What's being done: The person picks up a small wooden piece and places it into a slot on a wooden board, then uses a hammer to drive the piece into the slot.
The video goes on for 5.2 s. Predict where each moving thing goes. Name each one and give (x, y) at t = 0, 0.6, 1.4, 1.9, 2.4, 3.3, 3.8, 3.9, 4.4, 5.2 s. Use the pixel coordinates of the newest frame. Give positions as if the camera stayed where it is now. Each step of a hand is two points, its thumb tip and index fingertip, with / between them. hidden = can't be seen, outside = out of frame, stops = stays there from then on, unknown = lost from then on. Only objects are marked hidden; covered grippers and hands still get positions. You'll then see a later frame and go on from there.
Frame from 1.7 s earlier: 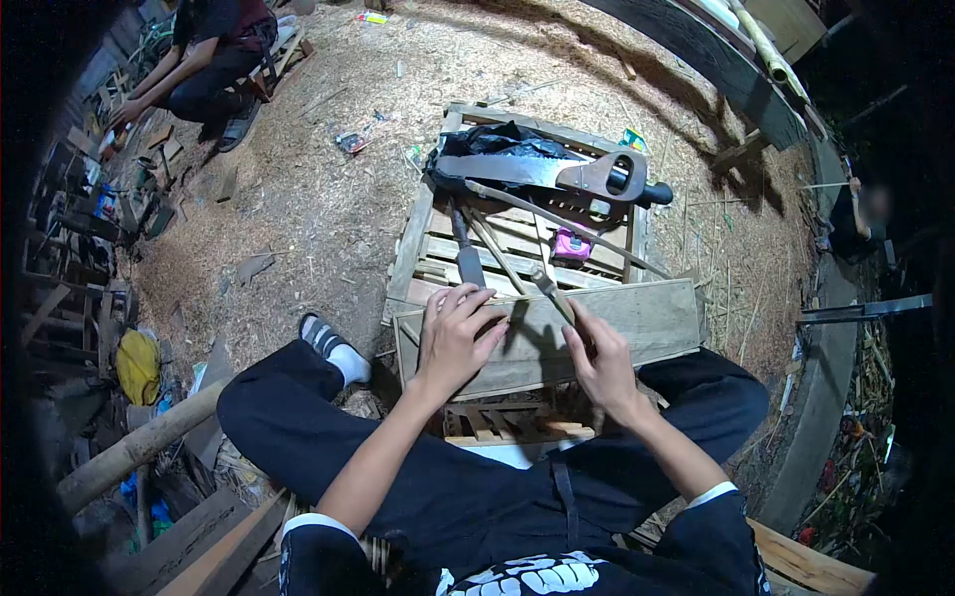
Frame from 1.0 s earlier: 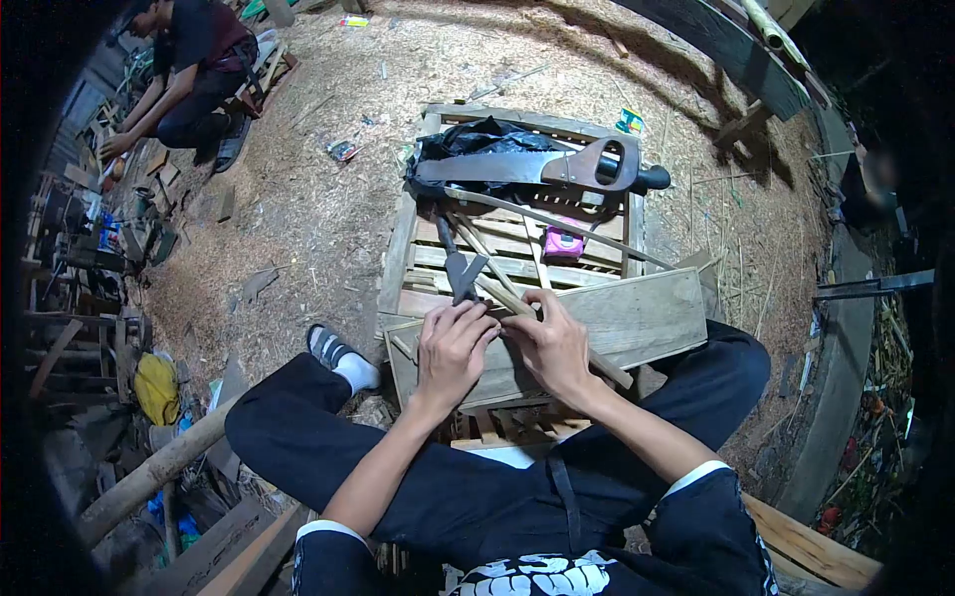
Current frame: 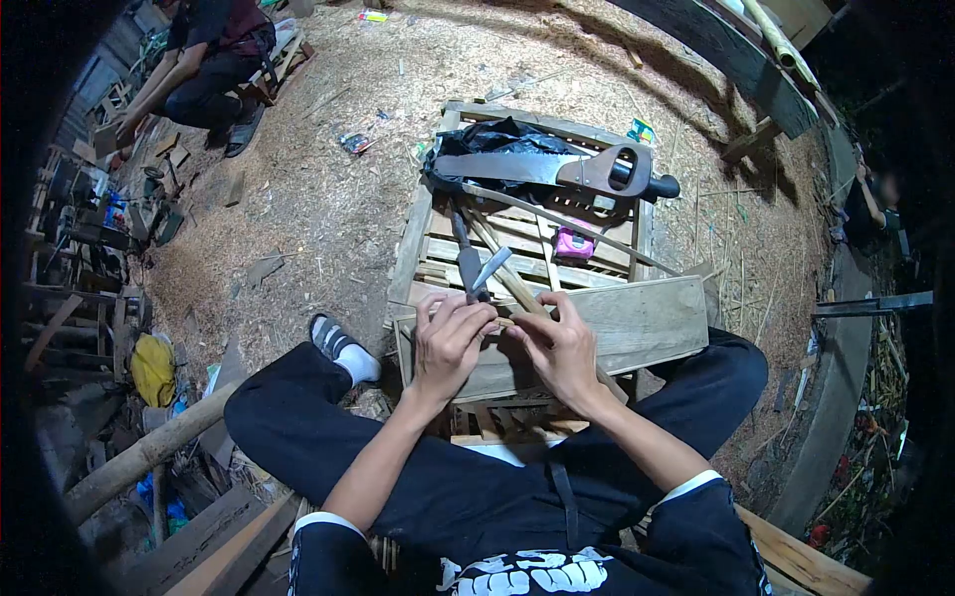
hammer with wooden handle: (531, 304) (495, 302) (495, 303) (491, 303) (493, 302) (490, 326) (486, 332) stops
long thin bamboo strip: (576, 294) (544, 297) (547, 295) (542, 295) (548, 294) (524, 299) stops
small wooden piece: (498, 326) (460, 333) stops
left hand: (490, 324)/(492, 308) (442, 336)/(438, 312) (457, 324)/(456, 312) (461, 323)/(456, 312) stops
right hand: (514, 327)/(519, 313) (480, 323)/(481, 312) (485, 321)/(482, 309) (489, 323)/(481, 309) (486, 320)/(482, 309) (506, 357)/(496, 320) (507, 362)/(495, 325) (506, 364)/(495, 325) (506, 367)/(489, 325) (511, 371)/(496, 325)

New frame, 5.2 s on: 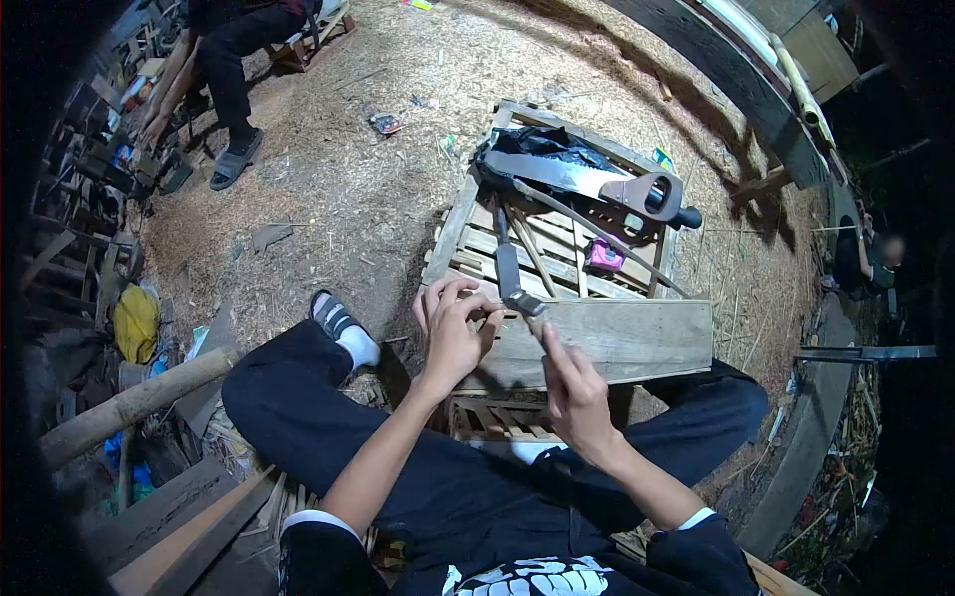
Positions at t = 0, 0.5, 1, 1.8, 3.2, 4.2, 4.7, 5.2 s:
hammer with wooden handle: (537, 328) (536, 329) (531, 330) (529, 322) (531, 326) (558, 321) (535, 298) (542, 296)
left hand: (500, 315)/(487, 308) (487, 322)/(490, 306) (486, 334)/(489, 312) (487, 335)/(492, 310) (484, 327)/(493, 308) (487, 327)/(493, 298) (492, 322)/(496, 303) (496, 321)/(496, 305)
right hand: (547, 365)/(546, 318) (551, 362)/(547, 319) (546, 371)/(538, 325) (550, 366)/(537, 319) (551, 370)/(539, 321) (551, 343)/(565, 299) (518, 317)/(534, 287) (520, 311)/(536, 281)

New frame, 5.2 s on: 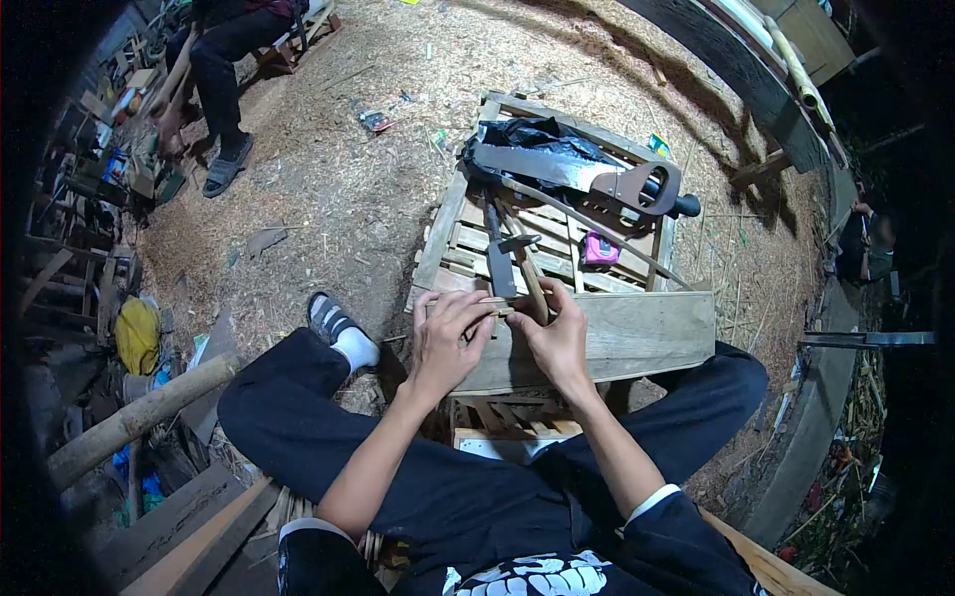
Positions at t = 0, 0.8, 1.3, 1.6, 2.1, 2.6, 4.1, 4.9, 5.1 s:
hammer with wooden handle: (536, 294) (541, 318) (549, 297) (534, 294) (538, 292) (548, 336) (531, 333) (522, 337) (536, 331)
right hand: (513, 310)/(529, 278) (540, 333)/(548, 310) (521, 315)/(530, 299) (510, 315)/(516, 302) (509, 312)/(513, 303) (542, 351)/(546, 329) stops

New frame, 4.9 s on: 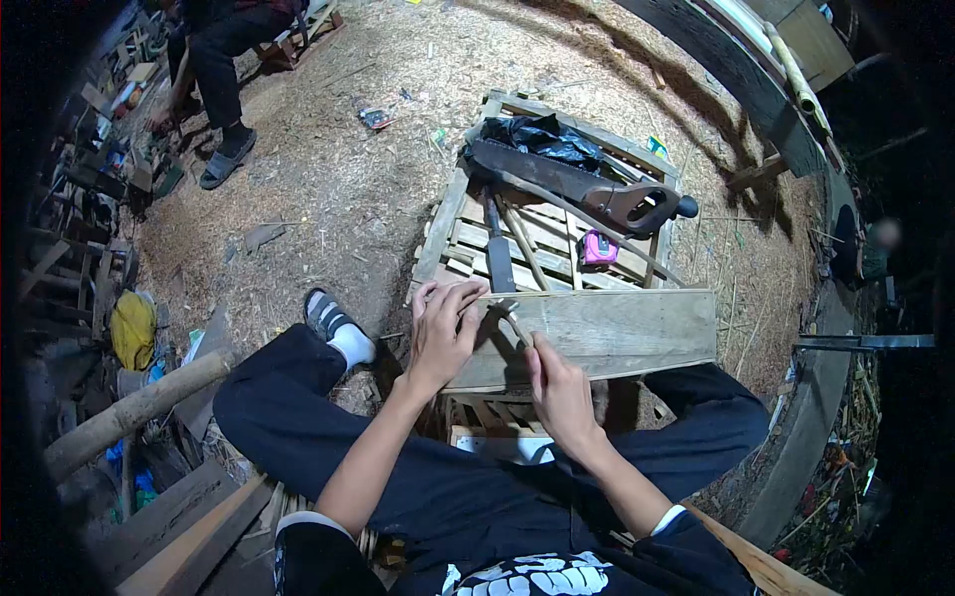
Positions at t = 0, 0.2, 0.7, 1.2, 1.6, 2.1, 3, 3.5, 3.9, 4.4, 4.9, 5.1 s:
hammer with wooden handle: (522, 332) (536, 326) (539, 316) (525, 337) (530, 333) (525, 338) (545, 286) stops
long thin bamboo strip: (564, 292) (563, 292) (563, 291) (558, 292) (554, 293) (558, 294) (582, 293) stops
left hand: (475, 306)/(483, 287) (474, 305)/(483, 286) (483, 313)/(490, 297) (485, 310)/(486, 297) (486, 308)/(486, 296) (486, 309)/(489, 294) (495, 318)/(488, 297) (499, 322)/(490, 297) (499, 319)/(488, 298) (493, 322)/(482, 312) (498, 317)/(486, 318) (496, 313)/(486, 320)
right hand: (537, 349)/(538, 326) (540, 344)/(543, 322) (533, 329)/(543, 314) (531, 354)/(535, 331) (532, 352)/(538, 329) (537, 354)/(545, 326) (544, 316)/(548, 285) (516, 314)/(519, 297) stops

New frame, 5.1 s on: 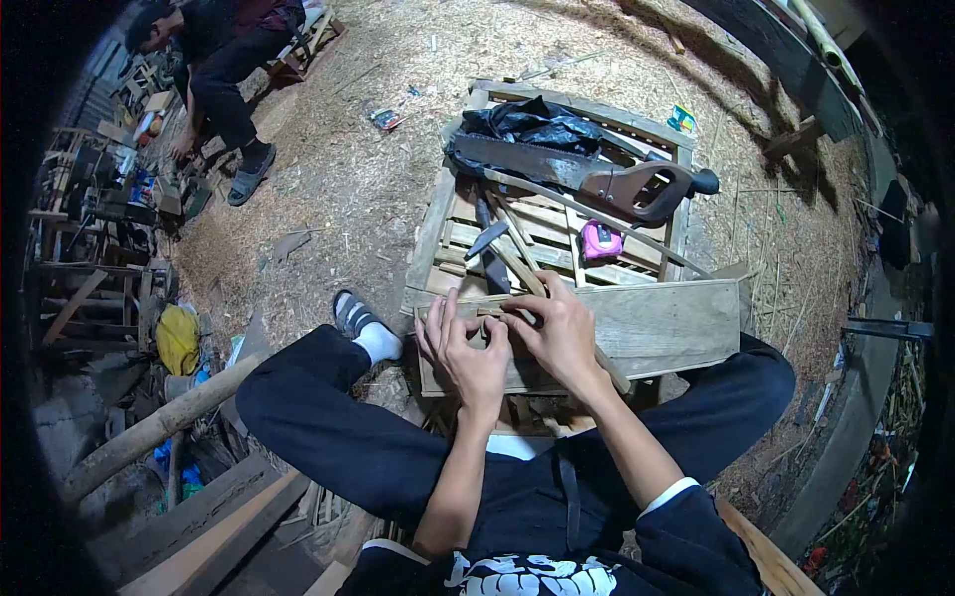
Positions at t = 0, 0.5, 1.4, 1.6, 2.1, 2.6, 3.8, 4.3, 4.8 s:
long thin bamboo strip: (585, 289) (581, 288) (538, 295) (531, 295) (586, 287) (587, 287) (592, 288) (594, 288) (539, 296)
left hand: (488, 316)/(477, 324) (485, 320)/(473, 317) (492, 315)/(488, 302) (492, 316)/(487, 304) (490, 316)/(476, 300) (489, 316)/(476, 306) stops
right hand: (509, 316)/(513, 299) (507, 314)/(511, 300) (540, 308)/(545, 289) (531, 313)/(538, 292) (511, 313)/(518, 295) (510, 311)/(519, 292) (512, 311)/(523, 290) (511, 311)/(522, 290) (523, 312)/(533, 287)

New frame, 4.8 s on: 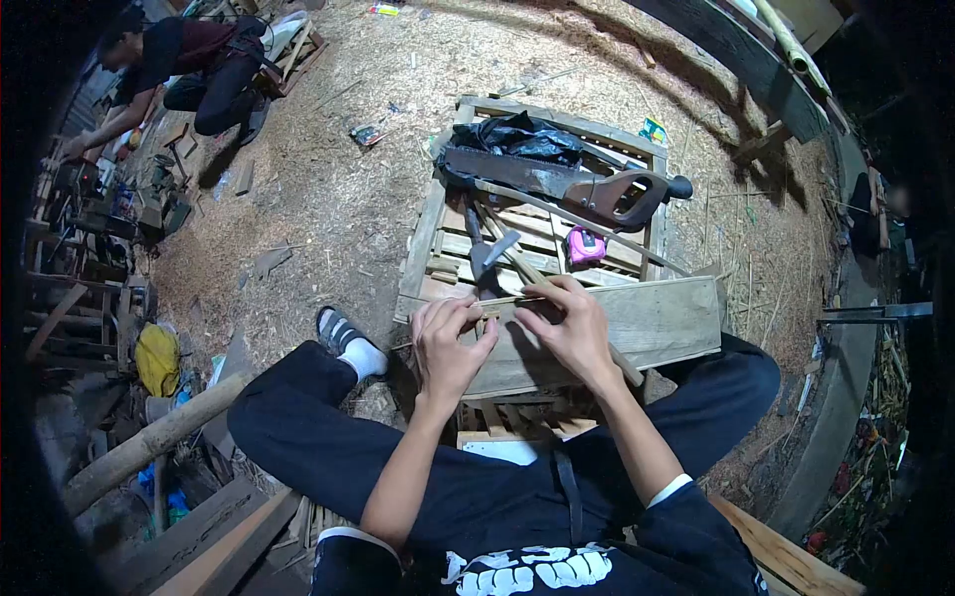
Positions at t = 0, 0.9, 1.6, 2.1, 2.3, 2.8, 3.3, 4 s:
hammer with wooden handle: (537, 279) (611, 285) (556, 239) stops
long thin bamboo strip: (531, 298) (529, 296) (531, 297) (523, 300) (519, 299) (525, 298) (497, 301) (531, 297)
right hand: (517, 314)/(526, 290) (535, 267)/(525, 235) (506, 160)/(502, 154) (486, 153)/(501, 148) (489, 151)/(502, 151) (497, 143)/(504, 139) (506, 285)/(507, 269) (503, 326)/(503, 312)

